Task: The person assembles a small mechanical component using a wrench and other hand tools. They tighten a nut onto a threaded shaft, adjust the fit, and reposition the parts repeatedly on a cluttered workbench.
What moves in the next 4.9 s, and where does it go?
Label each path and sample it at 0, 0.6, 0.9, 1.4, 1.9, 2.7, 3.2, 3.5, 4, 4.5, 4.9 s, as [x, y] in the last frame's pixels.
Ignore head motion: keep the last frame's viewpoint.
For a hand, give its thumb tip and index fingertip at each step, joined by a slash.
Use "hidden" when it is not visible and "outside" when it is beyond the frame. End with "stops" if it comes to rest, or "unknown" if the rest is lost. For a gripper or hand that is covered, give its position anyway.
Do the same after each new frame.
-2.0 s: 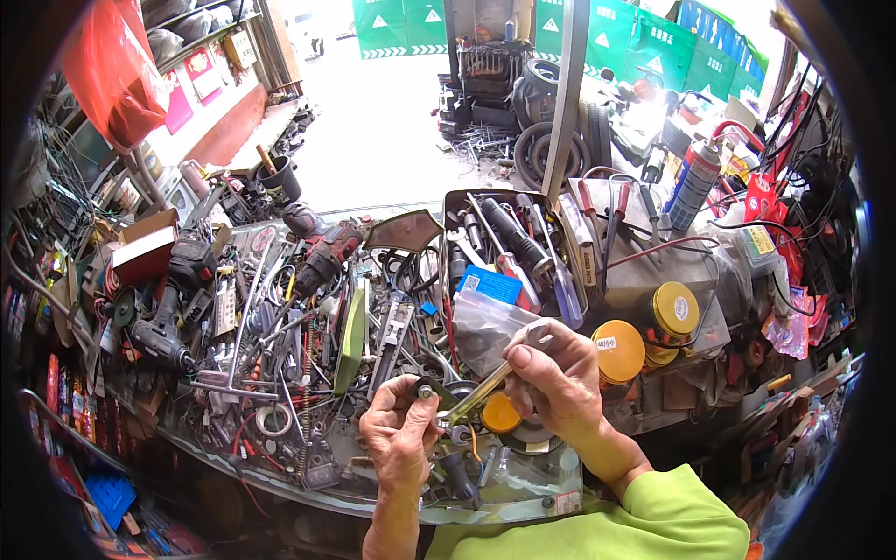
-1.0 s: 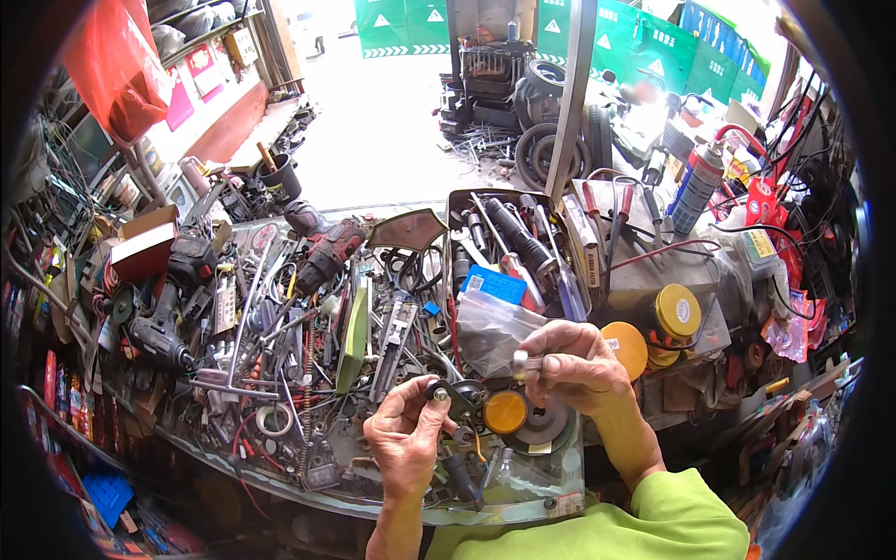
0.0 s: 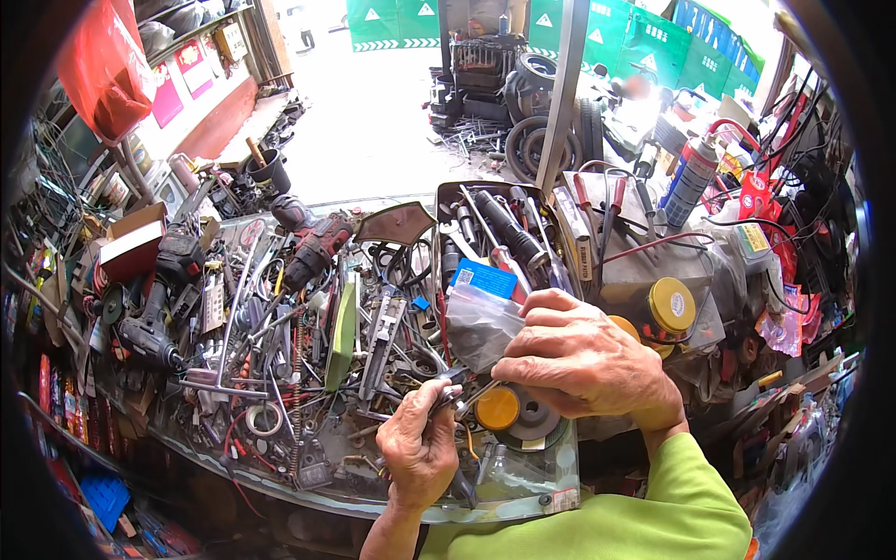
silver socket-end wrench: [487, 388] [477, 378] [522, 331] [553, 318] [548, 304] [515, 311] [531, 317] [536, 317] [544, 338] [563, 328] [539, 334]
black metal bracket with bolt and nut: [447, 393] [429, 371] [465, 319] [483, 310] [476, 306] [476, 290] [479, 303] [483, 309] [516, 309] [525, 319] [526, 317]
left hand: [447, 405]/[442, 381] [426, 378]/[421, 353] [466, 325]/[461, 299] [490, 320]/[499, 290] [480, 316]/[488, 288] [481, 299]/[486, 274] [470, 309]/[484, 283] [486, 323]/[490, 293] [504, 313]/[517, 286] [522, 325]/[538, 300] [520, 326]/[534, 299]
right hand: [531, 391]/[501, 370] [507, 386]/[494, 366] [548, 347]/[547, 323] [586, 334]/[586, 307] [581, 318]/[574, 290] [530, 334]/[524, 317] [545, 339]/[550, 322] [546, 326]/[552, 317] [554, 347]/[549, 346] [565, 335]/[576, 320] [539, 347]/[531, 348]

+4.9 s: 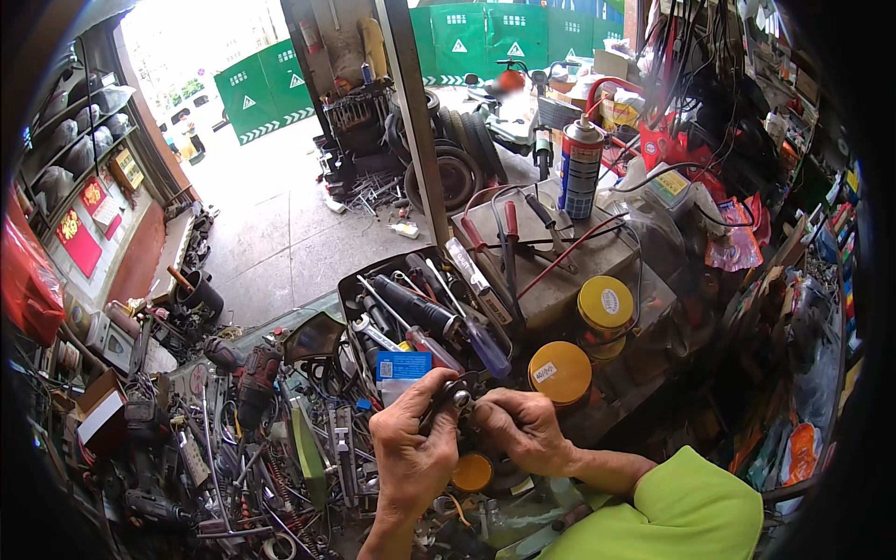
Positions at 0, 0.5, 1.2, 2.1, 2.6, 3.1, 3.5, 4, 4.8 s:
silver socket-end wrench: [473, 403] [485, 414] [474, 386] [505, 446] [469, 451] [474, 436] [481, 423] [467, 429] [449, 497]
silver socket-end wrench: hidden hidden [523, 382] [514, 375] [515, 378] [508, 362] [511, 364] [489, 407] [484, 420]
black metal bracket with bolt and nut: [452, 396] [459, 398] [461, 386] [469, 392] [470, 401] [473, 385] [466, 377] [458, 389] [438, 443]
left hand: [450, 405]/[453, 377] [459, 401]/[449, 361] [473, 401]/[457, 368] [473, 401]/[464, 397] [465, 409]/[472, 381] [470, 394]/[472, 372] [458, 380]/[458, 362] [442, 384]/[441, 370] [419, 431]/[433, 420]
right hand: [477, 417]/[472, 417] [488, 424]/[488, 418] [473, 394]/[477, 375] [487, 391]/[472, 381] [485, 402]/[476, 387] [490, 380]/[478, 377] [480, 371]/[474, 362] [460, 425]/[465, 421] [484, 434]/[473, 408]

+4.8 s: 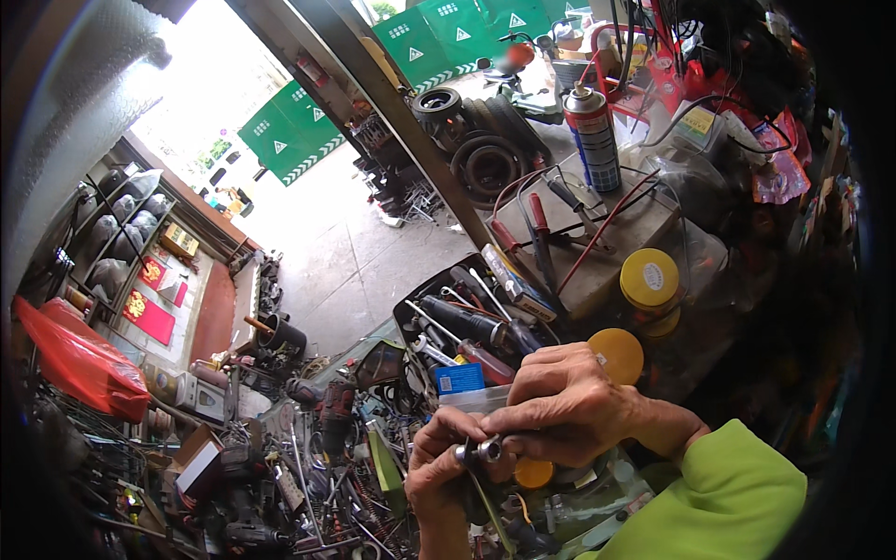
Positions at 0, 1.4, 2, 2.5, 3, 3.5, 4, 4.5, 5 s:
silver socket-end wrench: [486, 503] [503, 494] [511, 482] [511, 512] [509, 492] [513, 518] [506, 498] [497, 505] [504, 486]
silver socket-end wrench: [507, 434] [519, 430] [539, 438] [546, 438] [543, 457] [546, 453] [546, 473] [524, 448] [535, 465]
black metal bracket with bolt and nut: [475, 455] [497, 451] [503, 448] [522, 467] [512, 457] [520, 474] [510, 462] [493, 463] [501, 450]
left hand: [455, 447]/[470, 434] [478, 454]/[490, 428] [493, 448]/[499, 428] [504, 471]/[518, 452] [501, 462]/[508, 438] [506, 476]/[519, 456] [504, 466]/[501, 439] [475, 466]/[491, 440] [492, 452]/[491, 428]
right hand: [510, 446]/[493, 425] [526, 438]/[530, 428] [541, 426]/[535, 477] [541, 452]/[545, 433] [538, 448]/[529, 486] [543, 459]/[547, 461] [543, 443]/[560, 500] [526, 448]/[529, 454] [534, 440]/[546, 498]

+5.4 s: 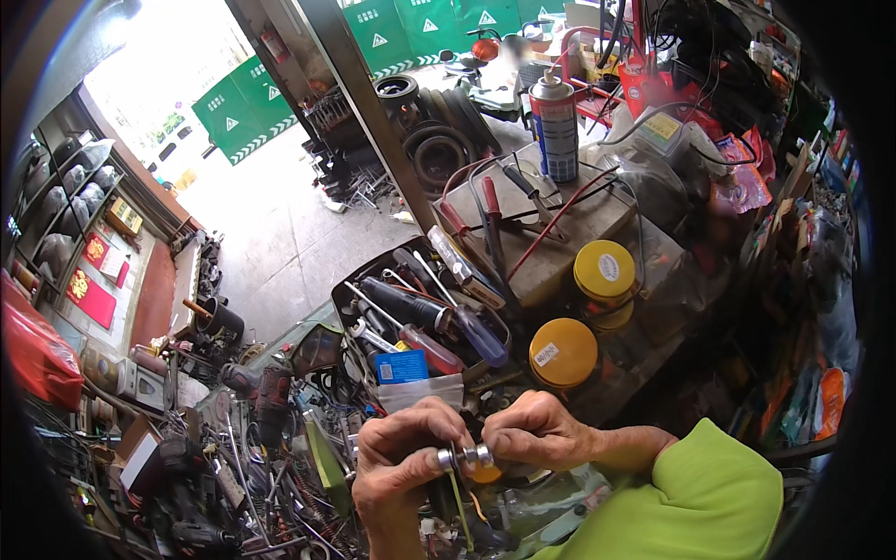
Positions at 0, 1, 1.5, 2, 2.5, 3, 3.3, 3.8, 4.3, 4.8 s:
silver socket-end wrench: [459, 505] [463, 510] [464, 498] [462, 506] [473, 488] [463, 509] [466, 510] [461, 498] [467, 516] [469, 499]
silver socket-end wrench: [493, 447] [517, 441] [487, 446] [498, 451] [500, 444] [499, 443] [486, 441] [510, 433] [490, 443] [516, 436]
black metal bracket with bolt and nut: [461, 458] [466, 462] [461, 452] [461, 458] [478, 445] [465, 458] [466, 459] [459, 446] [473, 467] [475, 453]
left hand: [439, 464]/[455, 434] [448, 466]/[460, 438] [453, 457]/[452, 429] [442, 459]/[451, 429] [472, 454]/[468, 427] [443, 464]/[457, 435] [454, 464]/[462, 435] [443, 449]/[451, 419] [459, 471]/[468, 440] [455, 453]/[461, 425]
right hand: [494, 447]/[503, 466] [512, 438]/[504, 462] [493, 440]/[503, 486] [499, 443]/[502, 460] [494, 432]/[493, 478] [498, 438]/[502, 454] [489, 441]/[495, 444] [507, 415]/[513, 466] [492, 447]/[501, 437] [515, 432]/[513, 463]

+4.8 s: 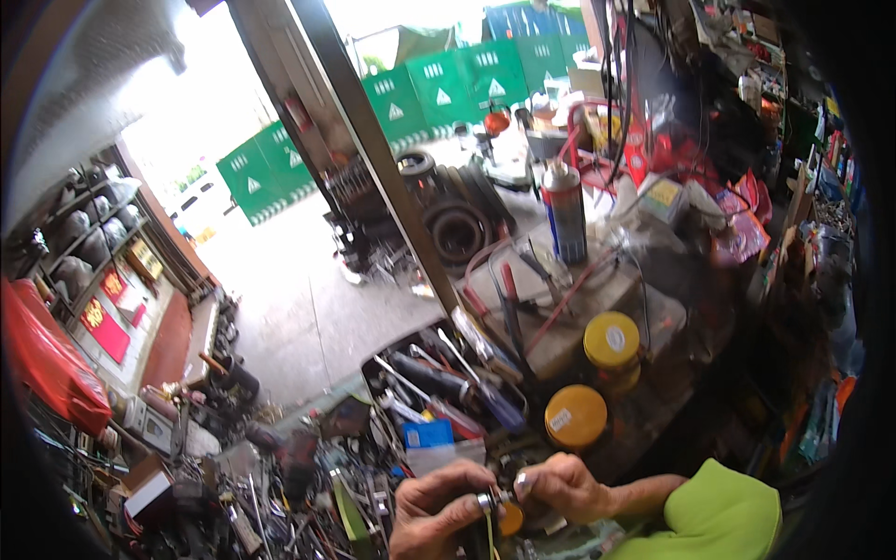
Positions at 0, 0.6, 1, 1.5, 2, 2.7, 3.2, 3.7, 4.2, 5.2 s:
silver socket-end wrench: [490, 538] [495, 505] [481, 539] [491, 531] [484, 535] [490, 536] [485, 546] [486, 530] [486, 541] [481, 547]
silver socket-end wrench: [531, 484] [514, 481] [516, 483] [500, 484] [510, 484] [513, 492] [501, 489] [529, 479] [507, 484] [511, 483]
black metal bracket with bolt and nut: [496, 498] [498, 483] [474, 496] [479, 491] [477, 492] [480, 493] [489, 504] [480, 484] [488, 496] [491, 503]
left hand: [478, 498]/[483, 477] [483, 480]/[479, 459] [463, 496]/[472, 476] [467, 491]/[472, 471] [460, 493]/[468, 470] [467, 495]/[468, 473] [470, 509]/[482, 484] [464, 485]/[469, 466] [475, 495]/[479, 475] [470, 502]/[483, 478]
right hand: [530, 480]/[528, 509] [515, 475]/[512, 513] [527, 474]/[518, 504] [505, 479]/[515, 510] [518, 471]/[527, 512] [518, 475]/[537, 529] [512, 494]/[511, 497] [531, 460]/[531, 516] [508, 480]/[516, 492] [507, 489]/[515, 474]

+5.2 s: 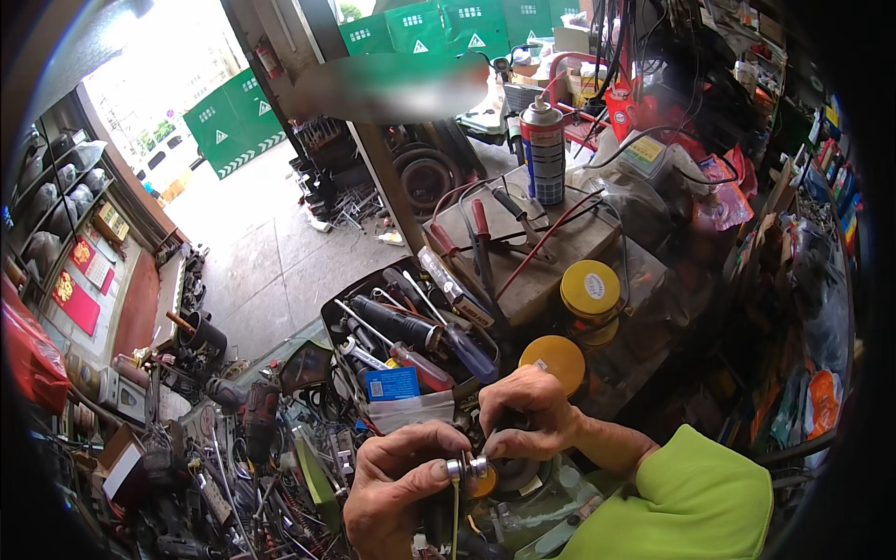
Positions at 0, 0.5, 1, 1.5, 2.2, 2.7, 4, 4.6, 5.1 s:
silver socket-end wrench: [456, 519] [427, 510] [431, 457] [385, 484] [349, 547] [348, 550] [323, 534] [310, 545] [335, 539]
silver socket-end wrench: [487, 444] [465, 353] hidden hidden [348, 443] [339, 455] [360, 450] [308, 468] [321, 462]
black metal bracket with bolt and nut: [466, 468] [415, 464] [425, 422] [371, 457] [326, 487] [321, 493] [309, 494] [283, 492] [291, 487]
flat yellow and blue box: [455, 287] [448, 282] [441, 255] [424, 302] [409, 293] stops
left hand: [442, 467]/[456, 438] [390, 453]/[410, 428] [396, 417]/[402, 390] [336, 444]/[343, 404] [288, 483]/[306, 437] [290, 485]/[316, 444] [285, 489]/[302, 462] [247, 495]/[265, 455] [263, 486]/[279, 459]
right hand: [483, 451]/[491, 433] [456, 362]/[475, 323] [460, 301]/[487, 291] [434, 351]/[465, 298] [334, 467]/[353, 426] [351, 478]/[341, 435] [367, 469]/[384, 460] [321, 468]/[307, 457] [322, 460]/[316, 453]

